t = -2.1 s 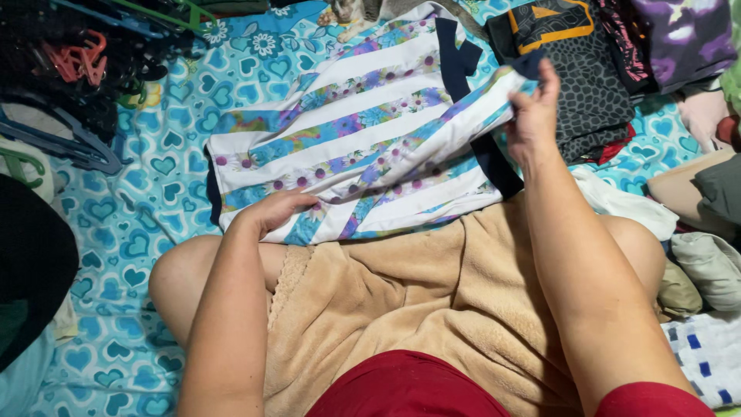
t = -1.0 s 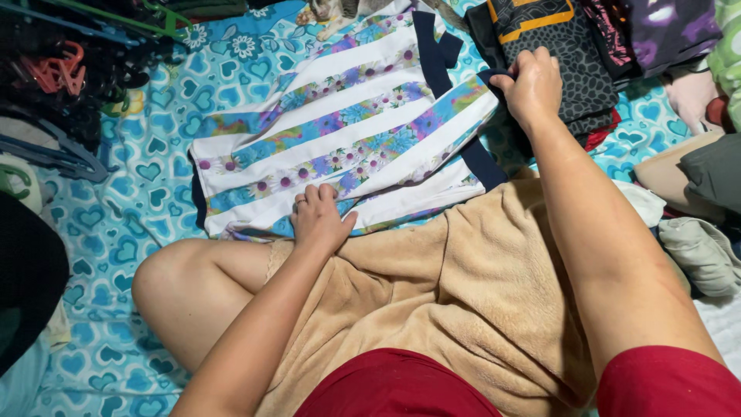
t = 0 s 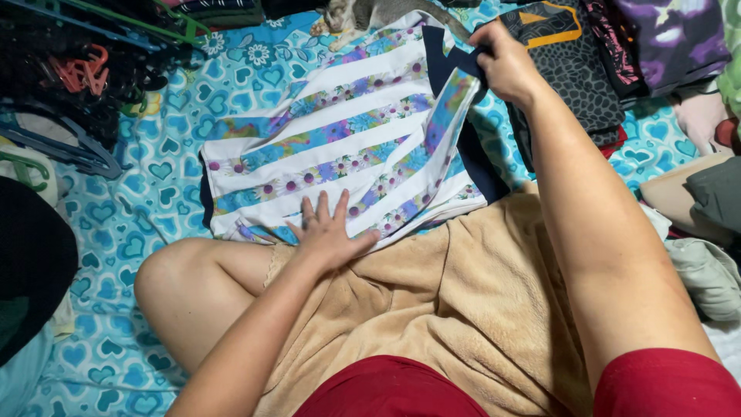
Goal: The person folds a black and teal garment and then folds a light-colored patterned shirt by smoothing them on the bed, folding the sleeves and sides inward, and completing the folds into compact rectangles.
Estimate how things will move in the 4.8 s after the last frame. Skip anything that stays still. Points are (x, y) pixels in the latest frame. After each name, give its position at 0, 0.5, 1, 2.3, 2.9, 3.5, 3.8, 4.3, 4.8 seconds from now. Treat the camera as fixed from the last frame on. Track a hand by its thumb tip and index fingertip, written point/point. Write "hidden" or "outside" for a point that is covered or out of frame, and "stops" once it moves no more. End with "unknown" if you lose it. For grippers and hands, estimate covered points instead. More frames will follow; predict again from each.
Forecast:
white floral-striped zip shirt with navy trim: (353, 151) (348, 150) (342, 145) (338, 146) (344, 143) (347, 144) (345, 144) (342, 141) (345, 138)
left hand: (370, 239)/(344, 191) (290, 211)/(284, 206) (291, 209)/(277, 207) (229, 102)/(226, 117) (231, 101)/(229, 98) (228, 97)/(238, 104) (238, 98)/(244, 100) (234, 94)/(229, 99) (219, 91)/(214, 91)
right hand: (481, 57)/(474, 40) (459, 7)/(448, 6) (419, 67)/(414, 35) (299, 75)/(327, 83) (320, 75)/(332, 80) (315, 68)/(336, 65) (321, 68)/(335, 74) (312, 72)/(320, 66) (329, 65)/(325, 69)

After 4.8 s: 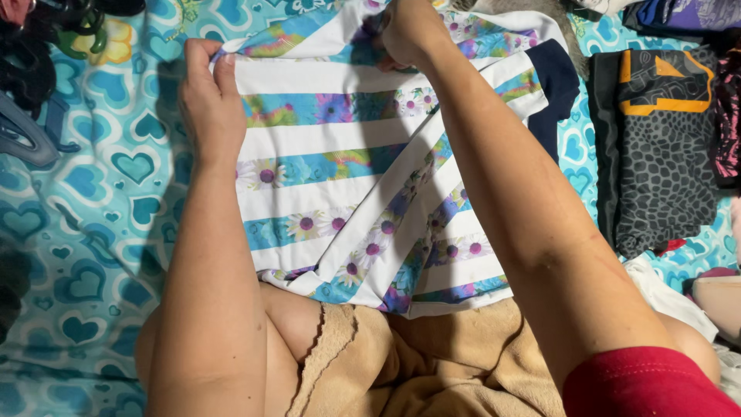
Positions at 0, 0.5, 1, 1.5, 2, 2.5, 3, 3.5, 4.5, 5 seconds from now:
white floral-striped zip shirt with navy trim: (399, 162) (396, 166) (384, 164) (397, 171) (405, 170) (405, 171) (400, 174) (395, 184) (389, 191) (393, 192)
left hand: (228, 55)/(218, 51) (257, 87)/(231, 82) (325, 110)/(301, 91) (304, 105)/(270, 69) (302, 107)/(266, 66) (303, 104)/(265, 63) (298, 108)/(261, 70) (318, 119)/(301, 83) (313, 112)/(292, 88) (302, 93)/(297, 66)
right hand: (391, 39)/(382, 42) (364, 44)/(379, 20) (359, 49)/(375, 19) (380, 32)/(377, 25) (488, 50)/(503, 46) (496, 42)/(496, 27) (404, 18)/(407, 3) (492, 65)/(498, 37) (468, 230)/(486, 212) (499, 194)/(503, 178)

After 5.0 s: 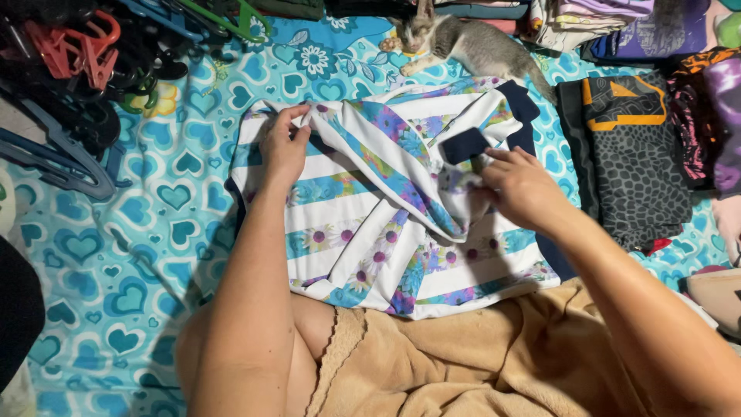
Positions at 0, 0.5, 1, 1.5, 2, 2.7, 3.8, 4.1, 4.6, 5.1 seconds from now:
white floral-striped zip shirt with navy trim: (391, 203) (395, 196) (393, 194) (402, 195) (404, 202) (417, 211) (401, 187) (397, 179) (387, 180) (385, 178)
left hand: (310, 130)/(305, 109) (299, 107)/(286, 88) (309, 116)/(293, 94) (355, 145)/(342, 124) (420, 321)/(427, 316) (432, 327)/(453, 304) (280, 217)/(271, 215) (279, 209)/(268, 211) (280, 211)/(271, 214) (261, 225)/(245, 227)
right hand: (481, 193)/(483, 180) (523, 240)/(525, 224) (535, 260)/(544, 234) (554, 247)/(562, 226) (544, 268)/(553, 236) (519, 291)/(508, 268) (537, 179)/(543, 167) (536, 169)/(546, 164) (527, 182)/(526, 176) (539, 171)/(544, 172)

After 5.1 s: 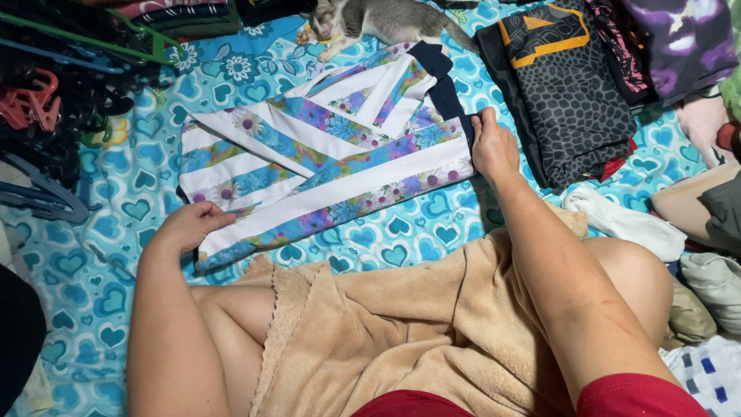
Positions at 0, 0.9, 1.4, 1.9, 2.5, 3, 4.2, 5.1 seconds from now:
white floral-striped zip shirt with navy trim: (330, 156) (332, 159) (333, 162) (331, 163) (363, 191) (363, 200) (374, 218) (366, 217)
left hand: (233, 221)/(221, 226) (369, 217)/(365, 182) (362, 221)/(354, 172) (304, 224)/(310, 193) (371, 189)/(365, 180) (351, 125)/(351, 114) (322, 243)/(321, 197) (337, 200)/(310, 175)
right hand: (474, 118)/(482, 119) (411, 176)/(424, 139) (439, 194)/(429, 152) (461, 171)/(441, 151) (451, 165)/(457, 144) (443, 109)/(452, 88) (508, 176)/(502, 168) (456, 179)/(466, 149)

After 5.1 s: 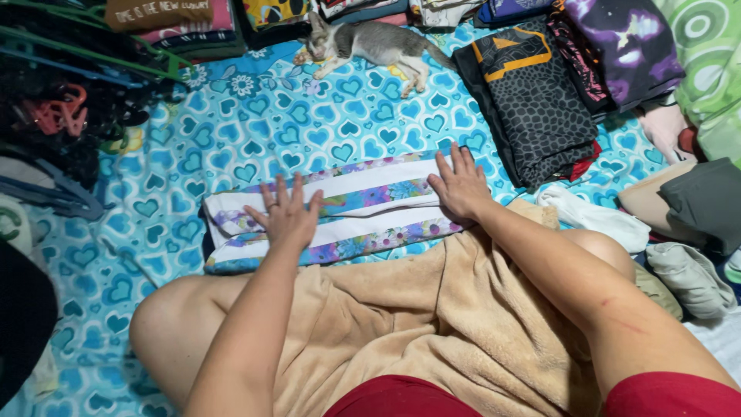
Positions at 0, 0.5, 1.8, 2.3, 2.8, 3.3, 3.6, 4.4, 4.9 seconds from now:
white floral-striped zip shirt with navy trim: (347, 212) (340, 211) (311, 220) (306, 219) (297, 225) (295, 225) (294, 226) (310, 215) (311, 220)
left hand: (320, 194)/(296, 173) (269, 186)/(227, 173) (368, 179)/(376, 174) (322, 179)/(322, 177) (310, 179)/(305, 188) (352, 192)/(332, 178) (346, 190)/(323, 173) (340, 180)/(337, 161) (280, 185)/(272, 190)
right hand: (429, 177)/(439, 152) (437, 187)/(443, 161) (393, 194)/(400, 140) (310, 237)/(324, 198) (341, 226)/(341, 196) (354, 227)/(348, 194) (365, 201)/(369, 178) (346, 191)/(363, 162) (266, 237)/(280, 194)

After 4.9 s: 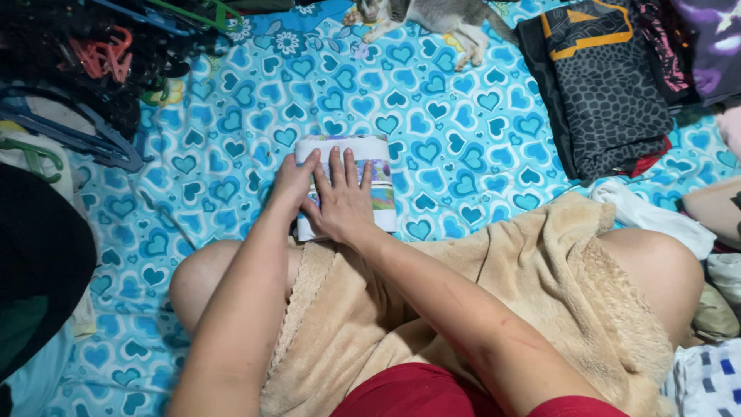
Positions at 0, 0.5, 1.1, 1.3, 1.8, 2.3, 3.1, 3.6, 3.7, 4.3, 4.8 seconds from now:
white floral-striped zip shirt with navy trim: (345, 188) (317, 186) (318, 184) (318, 184) (313, 187) (332, 176) (404, 162) (404, 162) (404, 161) (405, 151) (575, 115)
left hand: (317, 149)/(306, 153) (278, 146)/(273, 159) (344, 164)/(323, 139) (340, 162)/(322, 140) (295, 152)/(267, 137) (292, 142)/(296, 152) (372, 155)/(370, 159) (378, 161)/(380, 159) (377, 159)/(378, 156) (379, 147)/(377, 136) (543, 100)/(539, 75)
right hand: (301, 200)/(317, 158) (311, 197)/(311, 163) (319, 205)/(314, 163) (322, 206)/(317, 168) (326, 231)/(328, 181) (323, 216)/(310, 188) (442, 150)/(433, 145) (442, 151)/(433, 153) (449, 146)/(428, 153) (454, 142)/(440, 145) (664, 159)/(684, 143)

